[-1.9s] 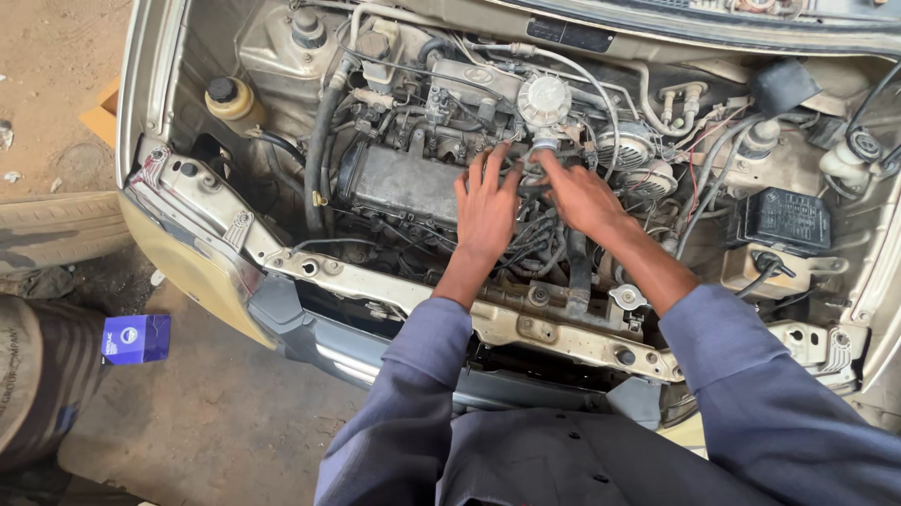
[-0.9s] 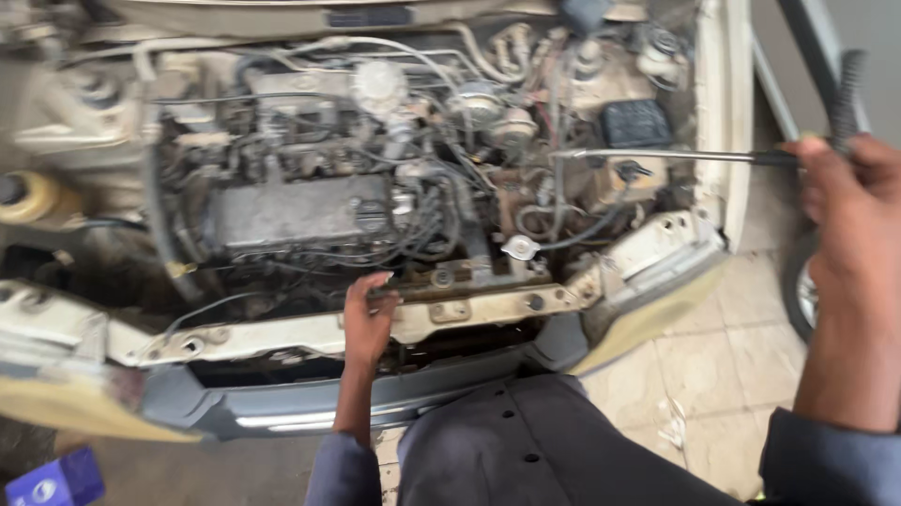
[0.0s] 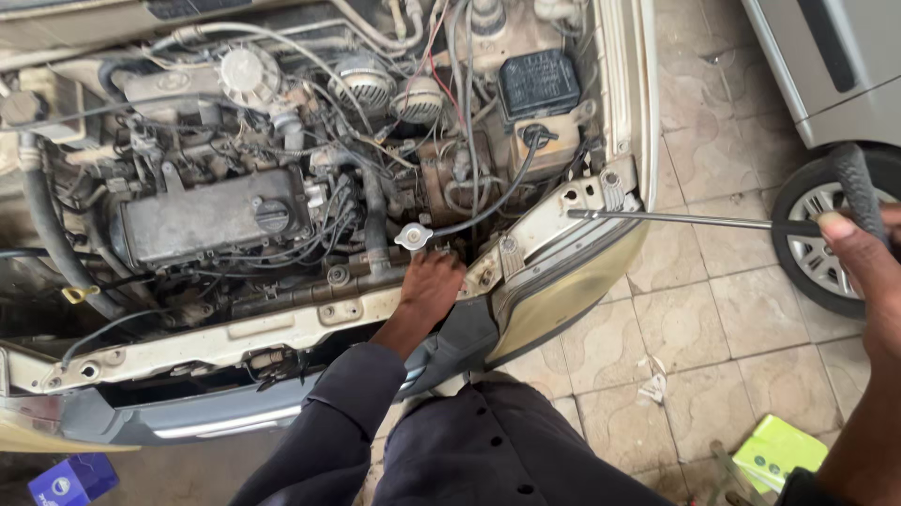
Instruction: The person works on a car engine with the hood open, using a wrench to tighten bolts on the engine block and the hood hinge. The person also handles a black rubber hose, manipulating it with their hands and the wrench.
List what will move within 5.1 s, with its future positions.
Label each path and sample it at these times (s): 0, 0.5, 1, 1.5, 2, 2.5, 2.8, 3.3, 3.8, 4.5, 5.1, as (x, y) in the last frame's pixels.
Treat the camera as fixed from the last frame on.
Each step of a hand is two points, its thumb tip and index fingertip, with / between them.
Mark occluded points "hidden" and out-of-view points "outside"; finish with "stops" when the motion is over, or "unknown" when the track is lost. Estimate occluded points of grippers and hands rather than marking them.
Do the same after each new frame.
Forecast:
T-handle socket wrench with black grip: (760, 224) (817, 222) (871, 250) (780, 127) (731, 115) (692, 131) (681, 119) (711, 135) (696, 124) (718, 111) (688, 83)
left hand: (455, 289)/(453, 274) (453, 274)/(447, 267) (480, 297)/(471, 275) (504, 248)/(482, 222) (502, 256)/(478, 227) (523, 191)/(500, 135) (661, 122)/outside (715, 109)/(791, 73) (694, 104)/(756, 71) (748, 94)/(744, 77) (712, 44)/(667, 30)
right hand: (838, 237)/(835, 252) (891, 222)/(889, 231) outside (802, 121)/(814, 111) (736, 118)/(740, 105) (719, 117)/(697, 106) (714, 113)/(699, 79) (699, 150)/(736, 109) (643, 168)/(686, 140) (678, 156)/(697, 138) (720, 116)/(700, 90)

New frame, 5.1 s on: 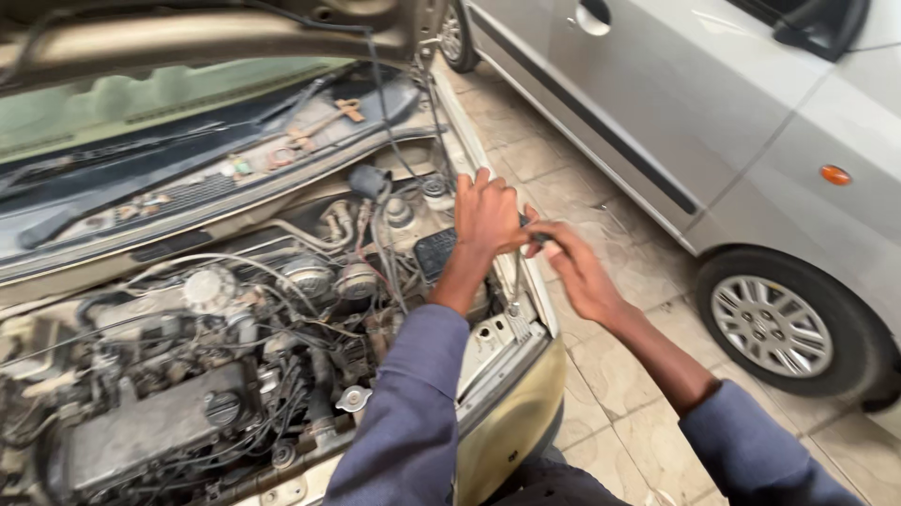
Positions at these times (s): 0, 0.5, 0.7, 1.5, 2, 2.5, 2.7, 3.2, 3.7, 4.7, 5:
T-handle socket wrench with black grip: (528, 236) (546, 242) (549, 242) (547, 263) (553, 246) (572, 268) (559, 259) (548, 235) (543, 249) (539, 252) (544, 238)
left hand: (535, 210)/(507, 206) (548, 272)/(529, 270) (569, 281)/(549, 275) (573, 379)/(604, 368) (591, 256)/(609, 252) (612, 273)/(609, 279) (619, 249)/(621, 248) (542, 184)/(537, 192) (493, 234)/(489, 256) (518, 267)/(528, 305) (555, 265)/(585, 298)
right hand: (552, 253)/(532, 240) (566, 180)/(550, 200) (531, 186)/(525, 203) (490, 263)/(477, 274) (481, 268)/(479, 267) (474, 296)/(476, 294) (492, 307)/(498, 303) (551, 310)/(531, 302) (585, 202)/(555, 203) (531, 185)/(517, 169) (478, 203)/(467, 194)

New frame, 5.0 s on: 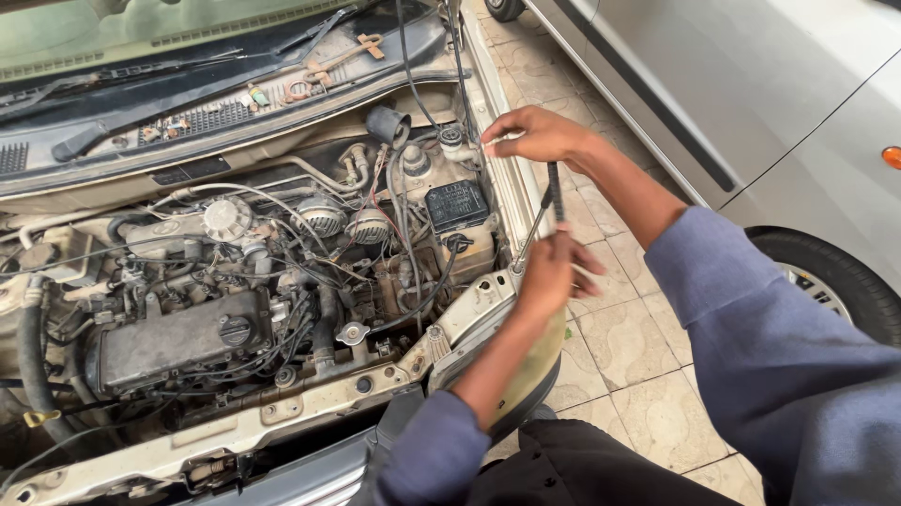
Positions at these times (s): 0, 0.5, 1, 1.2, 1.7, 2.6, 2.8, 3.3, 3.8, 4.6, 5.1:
left hand: (561, 223)/(588, 259) (631, 190)/(652, 204) (581, 179)/(605, 169) (583, 212)/(597, 204) (556, 157)/(538, 161) (600, 238)/(614, 243) (622, 186)/(621, 180) (524, 395)/(548, 393) (553, 189)/(562, 177) (566, 210)/(599, 237) (551, 367)/(578, 360)
right hand: (490, 153)/(481, 143) (447, 237)/(451, 235) (460, 256)/(459, 240) (461, 260)/(466, 237) (518, 275)/(502, 267) (469, 169)/(470, 168) (438, 252)/(433, 238) (474, 277)/(456, 267) (491, 268)/(469, 267) (463, 182)/(460, 176) (467, 251)/(462, 248)

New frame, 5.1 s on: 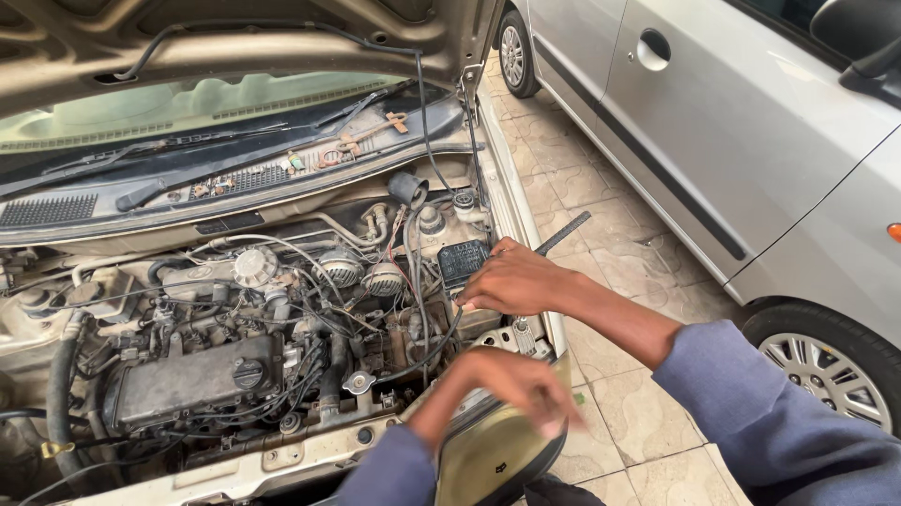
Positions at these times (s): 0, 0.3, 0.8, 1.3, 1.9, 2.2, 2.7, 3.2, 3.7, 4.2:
T-handle socket wrench with black grip: (546, 247) (536, 248) (521, 250) (533, 279) (569, 271) (550, 269) (541, 271) (559, 287) (576, 303) (534, 299)
left hand: (550, 427)/(578, 422) (573, 253)/(582, 235) (497, 224)/(489, 225) (580, 298)/(592, 321) (585, 293)/(595, 294) (583, 253)/(584, 245) (522, 294)/(519, 322) (592, 420)/(604, 419) (585, 299)/(606, 299) (576, 279)/(611, 269)
right hand: (471, 306)/(467, 304) (466, 323)/(456, 308) (539, 288)/(513, 263) (456, 258)/(452, 262) (495, 323)/(488, 315) (485, 329)/(480, 320) (559, 223)/(541, 216) (459, 296)/(447, 286) (460, 299)/(448, 287) (457, 353)/(441, 338)

